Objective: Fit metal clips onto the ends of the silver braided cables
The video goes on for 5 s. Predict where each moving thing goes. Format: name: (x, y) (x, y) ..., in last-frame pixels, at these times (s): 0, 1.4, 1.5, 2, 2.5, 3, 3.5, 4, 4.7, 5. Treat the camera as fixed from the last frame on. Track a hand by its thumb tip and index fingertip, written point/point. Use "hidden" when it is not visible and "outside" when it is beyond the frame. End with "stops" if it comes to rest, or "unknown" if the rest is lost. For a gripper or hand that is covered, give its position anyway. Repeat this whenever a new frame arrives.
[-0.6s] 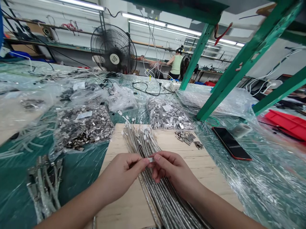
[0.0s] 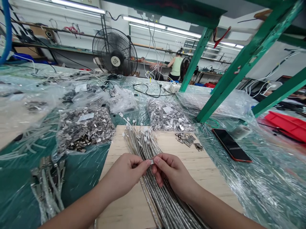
silver braided cable with white plug: (150, 163) (149, 162) (149, 162) (148, 161) (151, 161) (150, 161) (120, 175) stops
left hand: (151, 160)/(141, 178) (149, 163)/(148, 174) (149, 164)/(149, 172) (150, 163)/(152, 164) (150, 161)/(150, 173) (152, 162)/(151, 176) (86, 141)/(85, 142) (85, 134)/(84, 138) (91, 137)/(88, 141) (94, 144)/(92, 145)

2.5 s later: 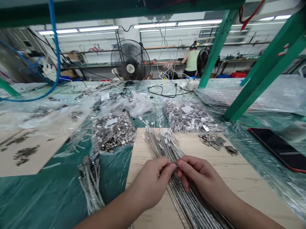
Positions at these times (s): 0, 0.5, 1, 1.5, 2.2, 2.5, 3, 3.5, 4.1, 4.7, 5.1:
silver braided cable with white plug: (175, 165) (174, 165) (145, 177) (145, 178) (145, 178) (145, 178) (145, 178) (145, 178) (176, 165) (166, 168) (166, 167)
shiny tapered metal clip: hidden hidden hidden hidden hidden hidden (114, 144) (131, 139) (150, 151) (173, 166) (173, 165)
left hand: (174, 165)/(174, 178) (176, 166)/(176, 181) (113, 143)/(112, 145) (112, 138)/(112, 141) (116, 140)/(115, 143) (120, 146)/(118, 147) (117, 139)/(114, 143) (132, 136)/(131, 135) (172, 167)/(180, 164) (172, 168)/(176, 168) (174, 169)/(180, 165)

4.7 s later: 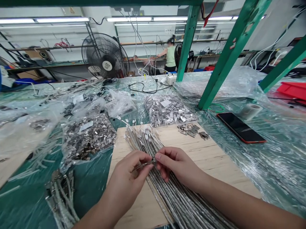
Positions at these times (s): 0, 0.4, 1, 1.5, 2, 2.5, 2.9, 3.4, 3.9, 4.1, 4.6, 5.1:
silver braided cable with white plug: (143, 165) (143, 164) (146, 166) (145, 165) (145, 167) (145, 167) (146, 168) (149, 163) (150, 165) (150, 164) (151, 164) (150, 168)
left hand: (150, 163)/(153, 163) (152, 164)/(157, 159) (151, 165)/(155, 164) (153, 165)/(157, 161) (154, 167)/(158, 163) (153, 167)/(159, 163) (153, 167)/(161, 165) (154, 165)/(156, 164) (152, 163)/(149, 182) (152, 163)/(149, 182) (152, 163)/(149, 179) (150, 169)/(149, 184)
right hand: (155, 154)/(158, 165) (155, 154)/(158, 166) (155, 153)/(160, 165) (155, 154)/(159, 166) (155, 155)/(160, 167) (155, 155)/(160, 167) (154, 155)/(160, 167) (155, 154)/(159, 167) (155, 154)/(160, 168) (155, 154)/(160, 168) (155, 154)/(159, 168) (152, 168)/(156, 173)

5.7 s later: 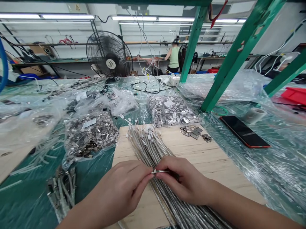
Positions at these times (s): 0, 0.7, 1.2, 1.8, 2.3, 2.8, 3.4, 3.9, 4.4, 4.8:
silver braided cable with white plug: (153, 172) (152, 164) (153, 167) (154, 162) (154, 166) (156, 170) (157, 175) outside (66, 216) hidden
shiny tapered metal clip: (156, 172) (155, 163) (154, 167) (155, 161) (157, 164) (165, 165) hidden hidden hidden hidden
left hand: (149, 178)/(153, 177) (149, 165)/(152, 171) (152, 171)/(150, 182) (153, 168)/(152, 176) (155, 165)/(152, 183) (155, 172)/(155, 188) (154, 183)/(153, 199) (123, 154)/(116, 173) (75, 175)/(53, 197) (138, 139)/(128, 150)
right hand: (160, 177)/(157, 179) (160, 166)/(153, 161) (157, 166)/(155, 169) (158, 159)/(157, 163) (159, 157)/(162, 175) (156, 166)/(161, 180) (156, 174)/(166, 184) (159, 158)/(160, 169) (156, 164)/(160, 175) (156, 164)/(160, 174)

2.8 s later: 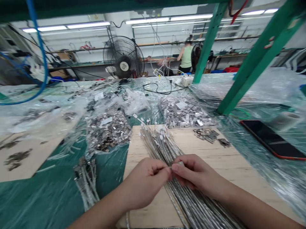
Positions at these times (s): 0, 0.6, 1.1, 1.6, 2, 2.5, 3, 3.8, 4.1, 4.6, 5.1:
silver braided cable with white plug: (171, 167) (171, 173) (117, 218) (90, 197) hidden hidden hidden hidden hidden hidden hidden
silver braided cable with white plug: hidden hidden hidden hidden (150, 150) (148, 155) (169, 148) (170, 166) (171, 164) (170, 159) (169, 159)
left hand: (170, 170)/(169, 185) (169, 180)/(167, 195) (140, 149)/(133, 166) (97, 164)/(80, 180) (151, 137)/(142, 147) (140, 131)/(139, 131) (164, 148)/(167, 148) (169, 168)/(166, 175) (170, 165)/(167, 173) (168, 161)/(170, 158) (168, 161)/(170, 158)
right hand: (170, 164)/(175, 178) (171, 171)/(180, 183) (173, 157)/(174, 167) (170, 162)/(174, 173) (170, 162)/(174, 172) (170, 161)/(174, 172) (176, 153)/(173, 151) (172, 163)/(173, 169) (172, 160)/(175, 166) (220, 132)/(215, 133) (222, 132)/(217, 135)

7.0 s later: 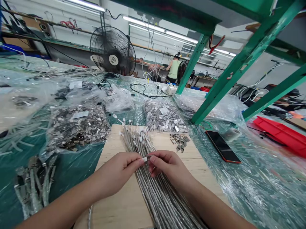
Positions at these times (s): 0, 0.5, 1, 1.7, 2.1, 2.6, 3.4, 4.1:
left hand: (145, 157)/(144, 171) (144, 158)/(141, 172) (146, 159)/(142, 173) (145, 157)/(145, 166) (143, 159)/(147, 160) (143, 160)/(144, 162) (144, 161)/(144, 169) (142, 161)/(143, 165)
right hand: (150, 157)/(147, 158) (149, 156)/(145, 159) (148, 157)/(144, 163) (151, 153)/(147, 157) (152, 155)/(148, 156) (151, 152)/(147, 155) (149, 155)/(145, 159) (149, 155)/(149, 160)

